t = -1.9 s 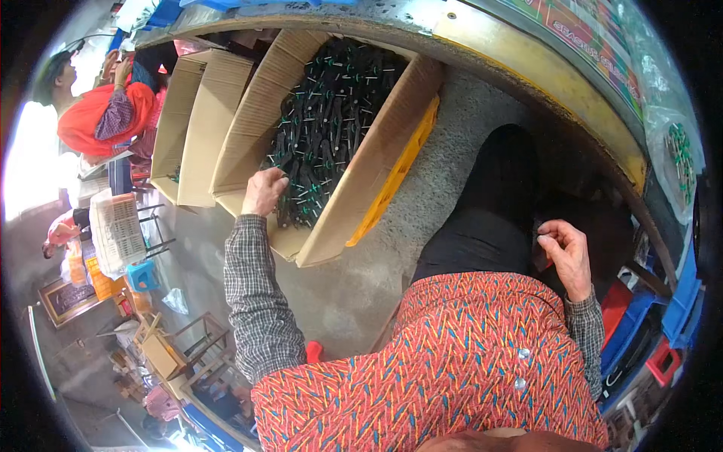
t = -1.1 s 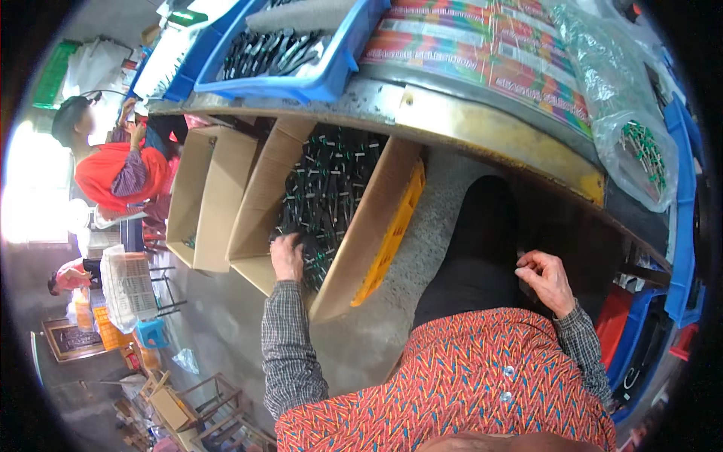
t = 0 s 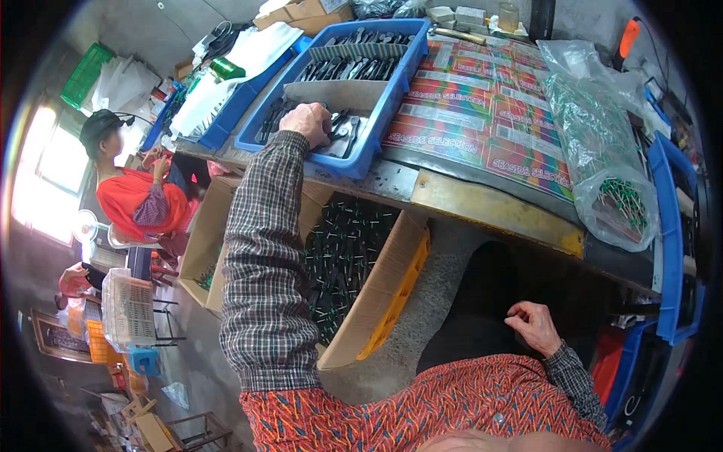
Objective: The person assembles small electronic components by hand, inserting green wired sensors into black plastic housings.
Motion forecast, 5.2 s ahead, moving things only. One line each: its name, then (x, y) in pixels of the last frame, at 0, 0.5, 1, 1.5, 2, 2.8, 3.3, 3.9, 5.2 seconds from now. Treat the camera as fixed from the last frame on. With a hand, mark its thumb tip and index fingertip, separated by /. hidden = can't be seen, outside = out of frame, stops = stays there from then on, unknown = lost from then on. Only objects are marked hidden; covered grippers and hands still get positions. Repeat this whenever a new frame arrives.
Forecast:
black plastic housing: hidden hidden (308, 87) (371, 146) (459, 204) (522, 280) (512, 283) (515, 285) hidden
left hand: (324, 141)/(325, 131) (321, 128)/(319, 125) (305, 100)/(303, 92) (367, 158)/(374, 153) (458, 217)/(461, 215) (527, 291)/(526, 291) (521, 292)/(517, 296) (523, 296)/(519, 300) unknown
right hand: (510, 321)/(514, 316) (516, 319)/(522, 313) (606, 253)/(611, 249) (622, 217)/(625, 213) (628, 229)/(629, 228) (551, 307)/(558, 300) (548, 301)/(547, 307) (547, 306)/(550, 308) (541, 307)/(544, 309)

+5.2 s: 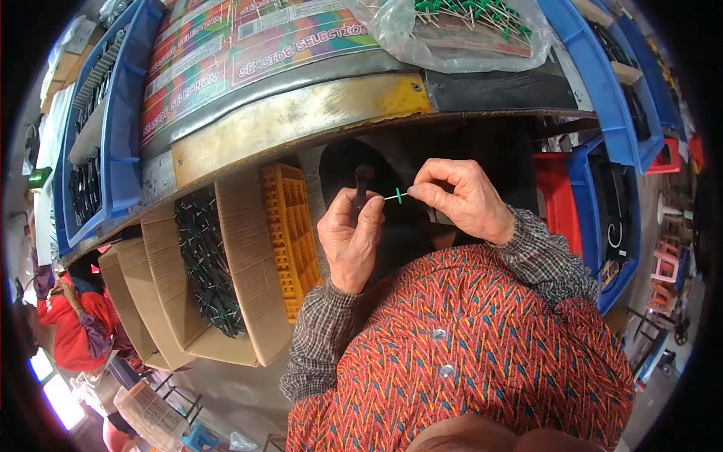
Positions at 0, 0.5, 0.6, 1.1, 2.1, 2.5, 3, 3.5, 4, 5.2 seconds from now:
black plastic housing: hidden (365, 195) (365, 195) (363, 206) (343, 241) (341, 241) (341, 239) (343, 238) (343, 243) (341, 257)
metal pin with green disc: (399, 195) (401, 203) (404, 207) (402, 212) (384, 240) (380, 241) (376, 241) (378, 239) (378, 245) (372, 253)
right hand: (415, 196)/(423, 195) (404, 214)/(409, 198) (407, 218)/(414, 203) (403, 225)/(409, 213) (389, 252)/(390, 234) (386, 253)/(391, 235) (383, 253)/(386, 236) (383, 250)/(385, 235) (384, 256)/(389, 240) (375, 264)/(385, 250)

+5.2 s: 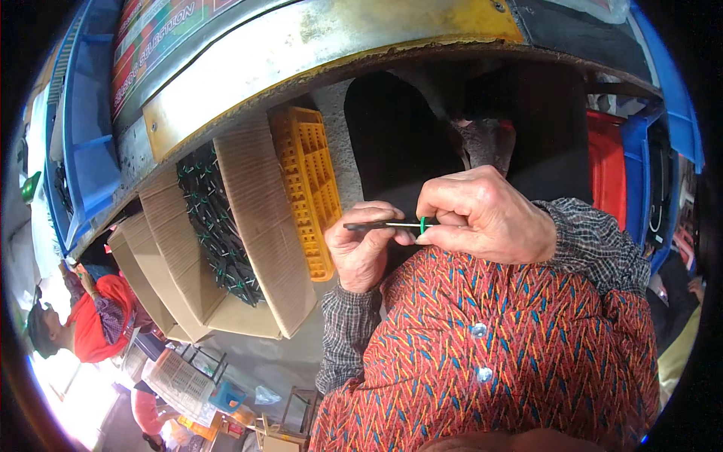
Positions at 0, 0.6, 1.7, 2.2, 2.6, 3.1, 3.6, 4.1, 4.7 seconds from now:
black plastic housing: (377, 225) (369, 230) (368, 228) (366, 229) (354, 239) (352, 237) stops
metal pin with green disc: (423, 225) (422, 223) (408, 232) (406, 233) (408, 238) (399, 243) stops
left hand: (390, 230)/(387, 214) (369, 236)/(368, 219) (377, 238)/(377, 219) (377, 237)/(377, 221) (356, 244)/(355, 227) (354, 245)/(358, 228) (353, 242)/(356, 225) stops
right hand: (427, 240)/(439, 222) (427, 237)/(435, 218) (410, 244)/(418, 226) (412, 247)/(420, 233) (413, 251)/(418, 233) (406, 255)/(409, 239) (404, 251)/(409, 236) stops

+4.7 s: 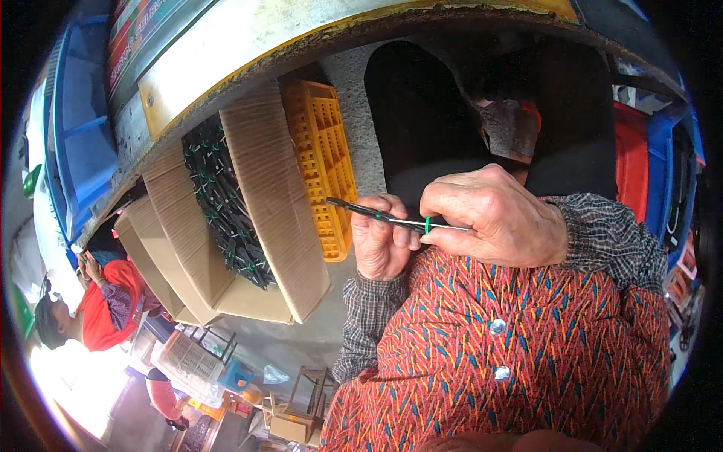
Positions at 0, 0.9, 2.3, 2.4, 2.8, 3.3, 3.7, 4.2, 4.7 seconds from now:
black plastic housing: (376, 215) (381, 213) (392, 202) (393, 203) (396, 204) (397, 203) (390, 203) (389, 215) (384, 209)
metal pin with green disc: (427, 225) (425, 221) (440, 197) (440, 197) (443, 199) (443, 200) (442, 196) (438, 213) (431, 219)
left hand: (371, 223)/(378, 202) (377, 221)/(384, 201) (390, 212)/(393, 190) (387, 211)/(392, 189) (387, 211)/(395, 189) (386, 208)/(394, 187) (380, 210)/(387, 188) (380, 221)/(387, 202) (379, 219)/(389, 199)
right hand: (436, 233)/(441, 219) (434, 230)/(439, 217) (449, 211)/(441, 193) (447, 212)/(445, 193) (450, 214)/(443, 193) (446, 216)/(451, 194) (450, 211)/(446, 193) (443, 227)/(436, 211) (443, 233)/(429, 213)

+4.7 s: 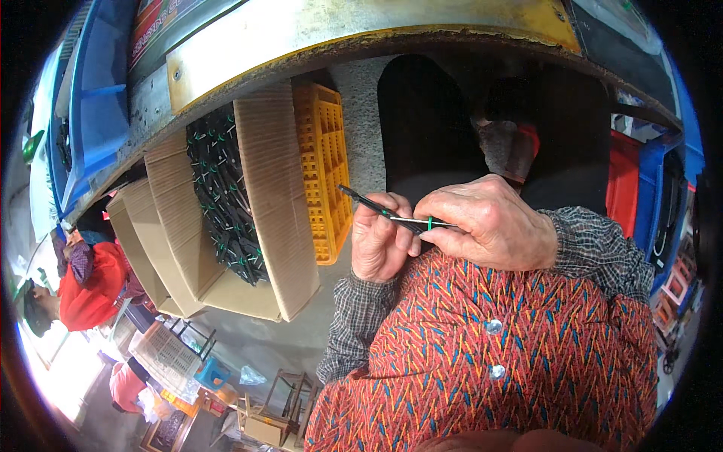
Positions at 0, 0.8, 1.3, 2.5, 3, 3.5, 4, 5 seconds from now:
black plastic housing: (384, 211) (405, 192) (407, 183) (442, 203) (433, 204) (433, 203) (436, 209) (410, 207)
metal pin with green disc: (429, 223) (638, 102) hidden (621, 165) (528, 186) (517, 188) (505, 157) (510, 235)
slim silver metal tool: hidden hidden hidden (602, 130) (502, 162) (492, 164) (472, 139) (491, 215)
left hand: (379, 220)/(390, 203) (397, 198)/(405, 180) (393, 177)/(404, 166) (428, 204)/(447, 185) (419, 204)/(439, 189) (419, 201)/(437, 181) (420, 210)/(441, 191) (396, 204)/(411, 187)
right hand: (439, 237)/(427, 217) (614, 73)/(620, 56) unknown

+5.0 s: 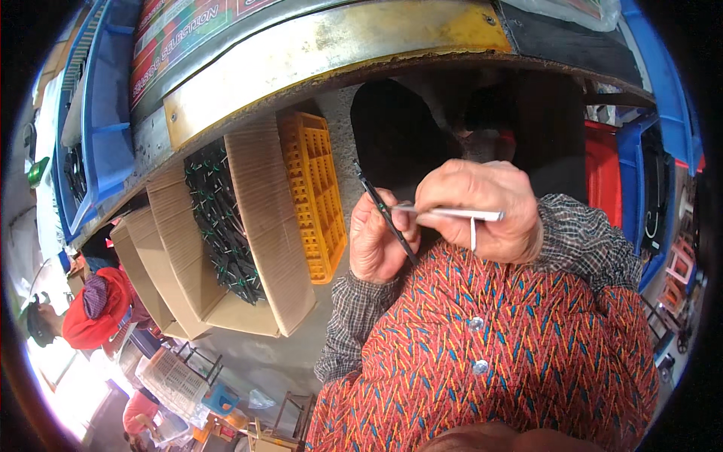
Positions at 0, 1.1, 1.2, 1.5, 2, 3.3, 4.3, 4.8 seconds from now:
metal pin with green disc: (472, 229) (610, 93) (612, 90) (627, 67) (444, 213) (431, 226) (414, 215) (432, 219)
slim silver metal tool: (452, 212) (612, 16) (612, 16) hidden hidden hidden hidden hidden
left hand: (372, 214)/(386, 198) (391, 220)/(397, 205) (391, 218)/(398, 205) (388, 217)/(396, 202) (381, 224)/(392, 208) (394, 223)/(394, 211) (410, 220)/(407, 208) (406, 223)/(406, 214)
right hand: (423, 224)/(426, 205) (625, 25)/(628, 30) (627, 24)/(630, 29) (609, 62)/(609, 45) (440, 232)/(439, 208) (427, 240)/(437, 229) (435, 224)/(445, 221) (435, 241)/(449, 219)

